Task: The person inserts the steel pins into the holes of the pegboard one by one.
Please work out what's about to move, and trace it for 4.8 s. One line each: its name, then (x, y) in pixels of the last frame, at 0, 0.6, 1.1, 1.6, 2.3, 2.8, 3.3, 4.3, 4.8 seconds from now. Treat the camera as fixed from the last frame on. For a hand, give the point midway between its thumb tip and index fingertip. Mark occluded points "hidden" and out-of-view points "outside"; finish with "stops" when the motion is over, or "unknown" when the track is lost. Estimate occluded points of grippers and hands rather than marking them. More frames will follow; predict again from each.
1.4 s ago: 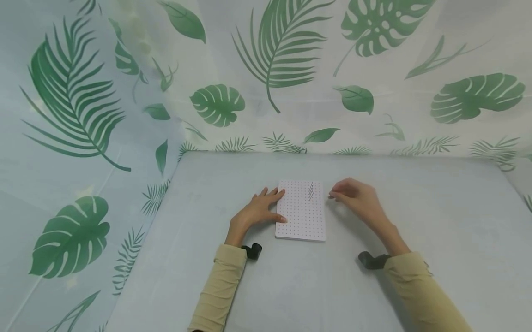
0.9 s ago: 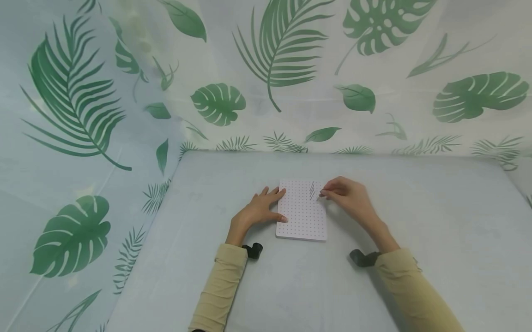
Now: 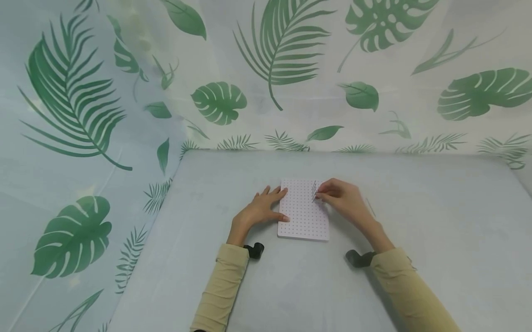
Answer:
right hand: (326, 195) (325, 196) (328, 196) (347, 195) (368, 201) (368, 208) (370, 207) (372, 197) (365, 197)

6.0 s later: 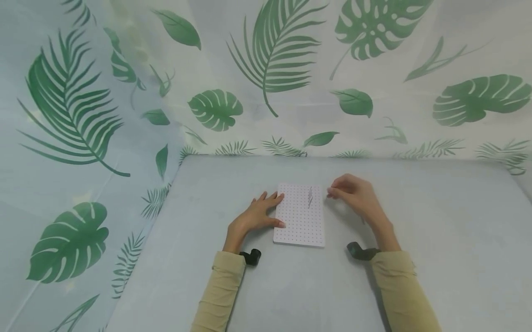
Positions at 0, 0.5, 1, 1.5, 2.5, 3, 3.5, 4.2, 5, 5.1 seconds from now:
thin steel pin: (327, 196) (316, 191) (314, 192) (314, 192) (312, 192) (314, 193) (314, 193) (314, 193) hidden hidden
right hand: (338, 190) (329, 184) (328, 186) (325, 187) (323, 190) (332, 188) (348, 190) (371, 199) (372, 206) (373, 206)

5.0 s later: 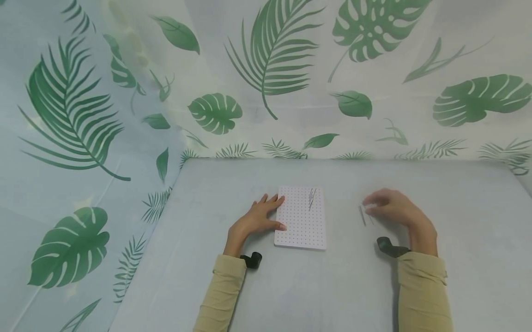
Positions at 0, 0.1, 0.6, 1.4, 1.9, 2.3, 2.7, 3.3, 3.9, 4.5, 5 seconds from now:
thin steel pin: (367, 209) (366, 210) (368, 207) (365, 200) (356, 198) (350, 196) (342, 196) (330, 195) (320, 196) (316, 197) (313, 197)
right hand: (373, 207) (374, 207) (376, 204) (373, 198) (365, 194) (358, 192) (353, 189) (343, 188) (332, 190) (329, 193) (324, 194)

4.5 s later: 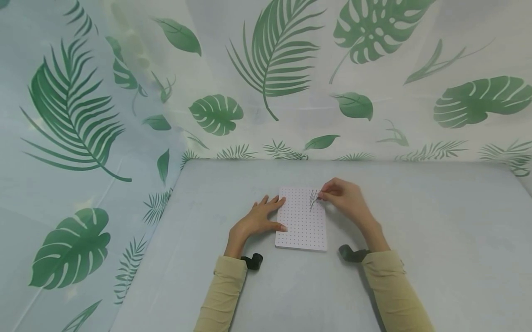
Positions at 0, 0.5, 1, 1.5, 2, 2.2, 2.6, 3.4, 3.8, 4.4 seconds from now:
right hand: (330, 194) (325, 195) (323, 195) (325, 198) (328, 199) (331, 198) (345, 197) (369, 203) (371, 211) (370, 214)

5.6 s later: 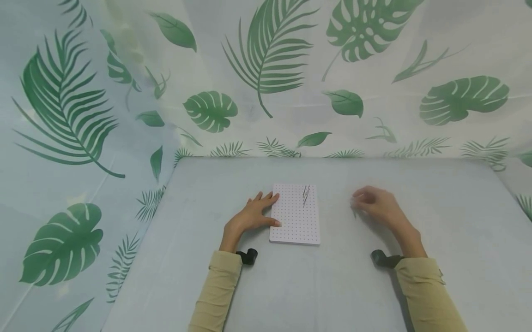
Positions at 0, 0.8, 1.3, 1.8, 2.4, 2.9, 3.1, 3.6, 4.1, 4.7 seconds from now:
thin steel pin: (353, 203) (350, 197) (336, 199) (322, 198) (311, 197) stops
right hand: (362, 201) (360, 196) (348, 192) (334, 190) (324, 191) (322, 191) (320, 193) (318, 194) (320, 196) (336, 199)

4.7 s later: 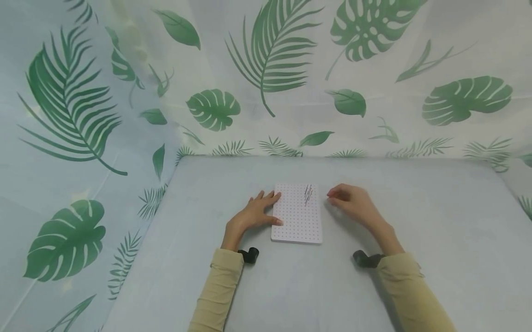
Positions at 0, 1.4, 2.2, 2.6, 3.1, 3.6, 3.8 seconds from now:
thin steel pin: hidden (356, 209) (355, 206) (347, 203) (335, 199) (325, 197) (322, 197)
right hand: (338, 199) (361, 210) (363, 206) (356, 203) (345, 198) (336, 193) (332, 192)

